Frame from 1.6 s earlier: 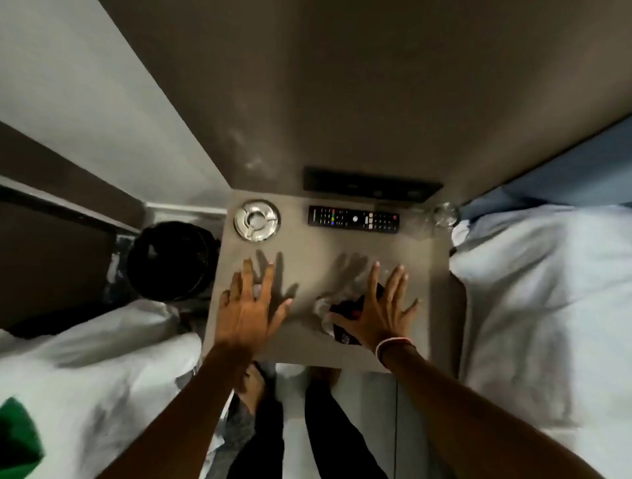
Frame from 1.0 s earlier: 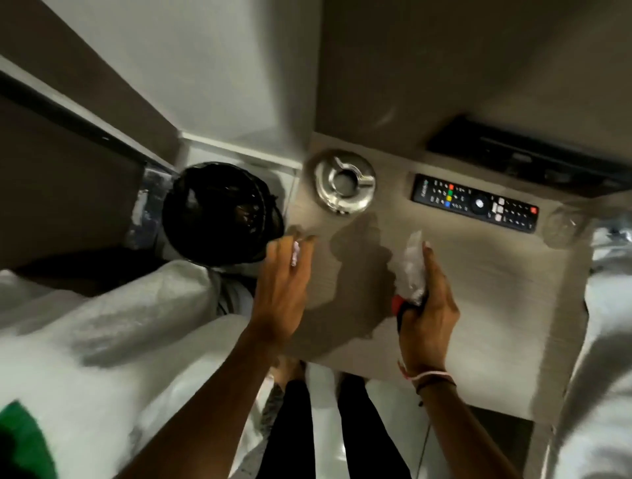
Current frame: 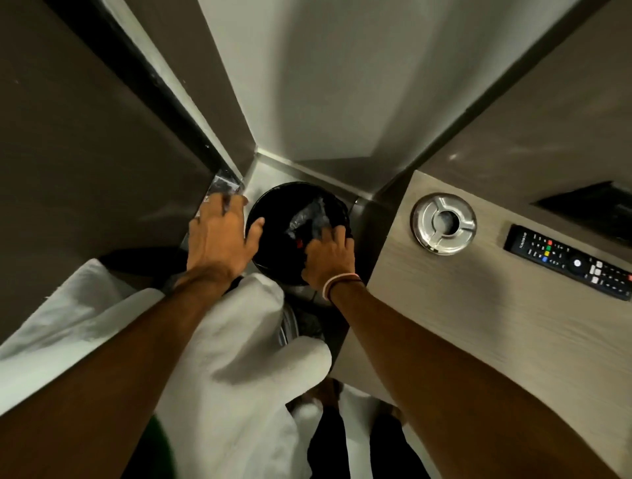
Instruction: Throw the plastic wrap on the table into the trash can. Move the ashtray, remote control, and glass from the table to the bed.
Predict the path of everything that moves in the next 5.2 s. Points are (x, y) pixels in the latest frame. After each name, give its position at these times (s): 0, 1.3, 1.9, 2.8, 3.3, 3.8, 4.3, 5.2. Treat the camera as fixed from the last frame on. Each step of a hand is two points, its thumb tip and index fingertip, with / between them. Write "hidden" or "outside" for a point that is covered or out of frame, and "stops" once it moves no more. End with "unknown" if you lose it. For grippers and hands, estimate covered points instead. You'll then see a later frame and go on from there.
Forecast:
crumpled clear, black and red plastic wrap: (308, 222) (289, 227) stops
round metal ashtray: (443, 224) (526, 266) outside outside outside outside outside hidden
black remote control: (571, 262) (593, 333) outside outside outside outside outside hidden
left hand: (260, 219)/(241, 202) (525, 317)/(554, 239) outside outside outside outside outside outside
right hand: (304, 270)/(310, 250) (574, 337)/(599, 334) outside outside outside outside outside outside

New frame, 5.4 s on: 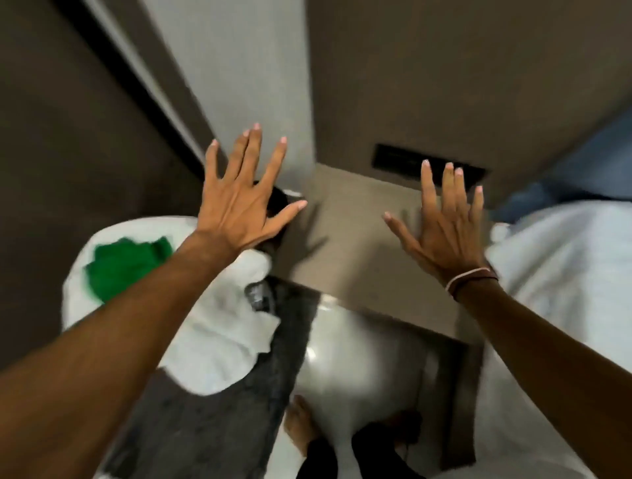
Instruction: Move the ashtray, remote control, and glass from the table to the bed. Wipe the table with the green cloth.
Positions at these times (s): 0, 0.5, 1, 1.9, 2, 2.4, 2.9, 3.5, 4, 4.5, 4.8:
green cloth: (125, 265) (125, 265) (131, 248) (457, 287) (477, 294) (461, 302) (319, 250) (399, 257) (472, 264) (322, 206) (329, 180)
left hand: (299, 201)/(278, 143) (69, 287)/(53, 281) (118, 259)/(101, 257) (364, 247)/(352, 233) (352, 251)/(342, 234) (317, 249)/(316, 223) (280, 227)/(276, 203) (314, 228)/(312, 200) (318, 220)/(314, 193) (284, 203)/(280, 177) (298, 192)/(295, 167)
right hand: (388, 213)/(427, 168) (112, 275)/(127, 235) (150, 256)/(165, 239) (445, 296)/(467, 286) (462, 307)/(483, 294) (443, 286)/(473, 292) (285, 253)/(306, 235) (375, 261)/(392, 245) (446, 259)/(467, 249) (294, 211)/(309, 193) (308, 185)/(319, 171)

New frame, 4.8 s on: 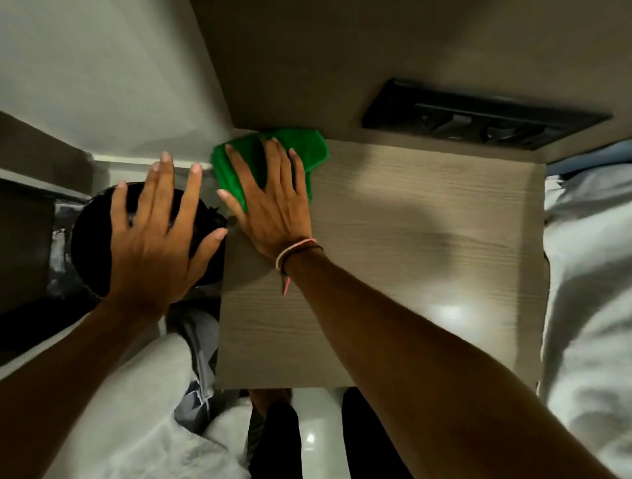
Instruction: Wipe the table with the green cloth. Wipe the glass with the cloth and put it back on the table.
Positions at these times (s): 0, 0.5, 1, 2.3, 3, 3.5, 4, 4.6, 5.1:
clear drinking glass: hidden hidden hidden outside outside outside (452, 255) (408, 258) (406, 223)
green cloth: (269, 163) (511, 190) (460, 238) hidden hidden hidden (299, 256) (294, 202) (386, 265)
left hand: (215, 223)/(188, 167) (288, 219)/(268, 160) (259, 244)/(236, 188) outside outside outside (285, 230)/(282, 203) (275, 214)/(281, 199) (324, 287)/(391, 256)
right hand: (229, 190)/(242, 151) (475, 193)/(500, 169) (403, 242)/(438, 219) outside outside outside (482, 231)/(430, 216) (425, 244)/(393, 232) (417, 234)/(379, 216)

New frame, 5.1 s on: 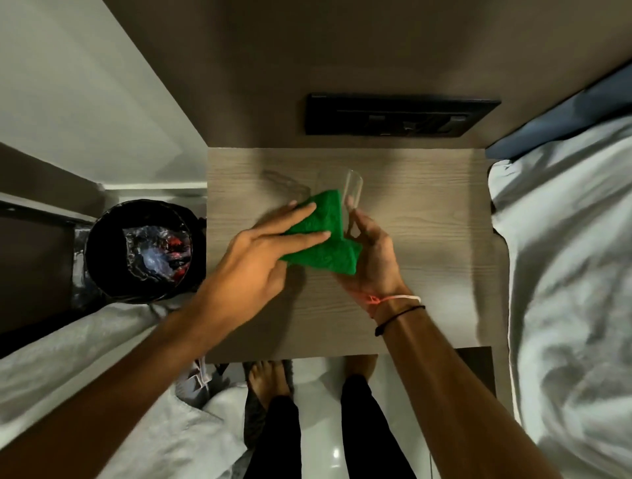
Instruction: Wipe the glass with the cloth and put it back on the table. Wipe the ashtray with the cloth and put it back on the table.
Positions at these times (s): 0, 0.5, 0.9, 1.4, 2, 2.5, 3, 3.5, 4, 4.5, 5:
round metal ashtray: outside outside outside outside outside outside outside outside outside outside (449, 222)
clear drinking glass: (344, 205) (336, 227) (347, 227) (364, 205) (400, 214) (489, 183) (492, 160) (487, 158) (482, 157) stops
green cloth: (318, 235) (325, 200) (300, 218) (334, 269) (377, 267) (359, 198) (373, 185) (608, 176) outside outside (457, 177)
left hand: (270, 257)/(320, 227) (282, 231)/(324, 195) (253, 238)/(301, 198) (277, 276)/(344, 252) (321, 271)/(384, 251) (303, 230)/(354, 171) (326, 221)/(368, 161) (536, 180)/(616, 132) outside outside (391, 204)/(458, 149)
right hand: (353, 213)/(323, 202) (364, 208)/(321, 202) (358, 212)/(323, 206) (383, 201)/(351, 191) (411, 208)/(370, 208) (504, 167)/(450, 171) (504, 149)/(464, 147) outside outside outside (484, 183)/(433, 154)

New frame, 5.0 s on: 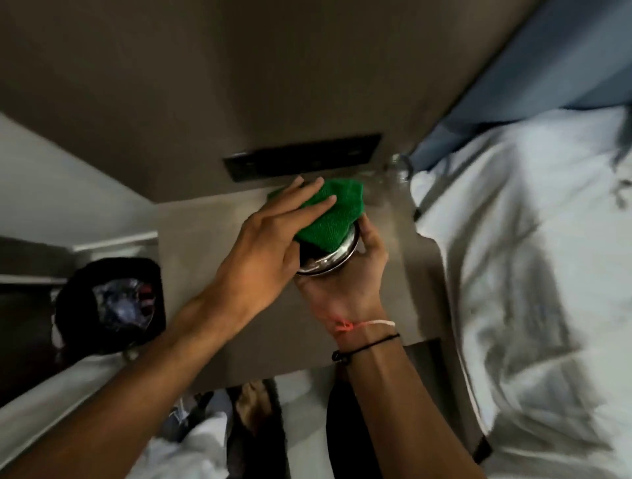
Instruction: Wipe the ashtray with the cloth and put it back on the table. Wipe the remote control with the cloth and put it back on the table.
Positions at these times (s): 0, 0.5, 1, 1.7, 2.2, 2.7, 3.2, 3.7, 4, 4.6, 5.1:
round metal ashtray: (327, 247) (225, 244) (214, 268) (242, 256) (199, 247) (172, 230) stops
black remote control: outside outside outside outside outside outside outside outside outside outside (341, 280)
green cloth: (327, 211) (158, 297) (192, 248) (152, 344) (93, 311) (82, 296) (239, 241) outside outside outside (318, 187)
left hand: (279, 240)/(323, 190) (100, 320)/(150, 266) (158, 279)/(184, 225) (96, 364)/(160, 315) (54, 338)/(86, 279) (46, 320)/(75, 267) (181, 264)/(231, 213) outside outside outside (263, 211)/(303, 148)
right hand: (352, 211)/(314, 193) (246, 224)/(211, 230) (228, 242)/(200, 248) (261, 236)/(245, 239) (187, 268)/(236, 217) (162, 255)/(204, 208) (300, 223)/(332, 179) outside outside outside (349, 264)/(331, 235)

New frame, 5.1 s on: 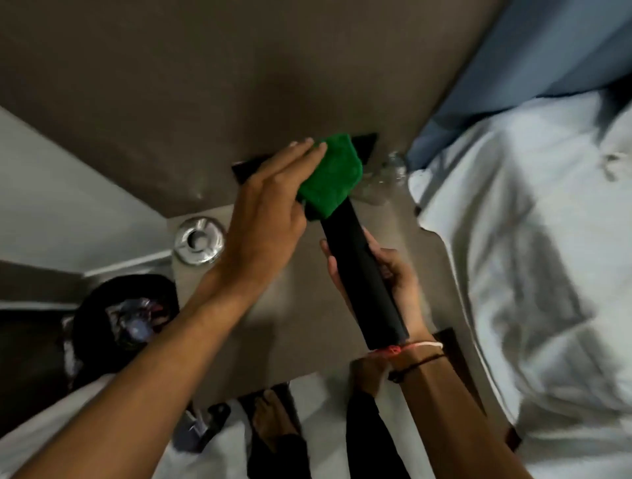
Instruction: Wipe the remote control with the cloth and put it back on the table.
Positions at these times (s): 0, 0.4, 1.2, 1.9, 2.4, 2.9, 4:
black remote control: (357, 262) (259, 243) (303, 258) (308, 248) (311, 231) (294, 204) (174, 281)
green cloth: (330, 175) (272, 245) (272, 199) (309, 284) (237, 316) (206, 295) (7, 440)
left hand: (280, 200)/(313, 140) (241, 269)/(270, 225) (235, 216)/(260, 175) (271, 313)/(315, 269) (211, 326)/(244, 284) (190, 308)/(209, 267) outside
right hand: (364, 245)/(344, 221) (277, 224)/(256, 229) (313, 240)/(291, 226) (323, 232)/(289, 236) (323, 229)/(324, 225) (302, 206)/(305, 211) (21, 400)/(10, 388)

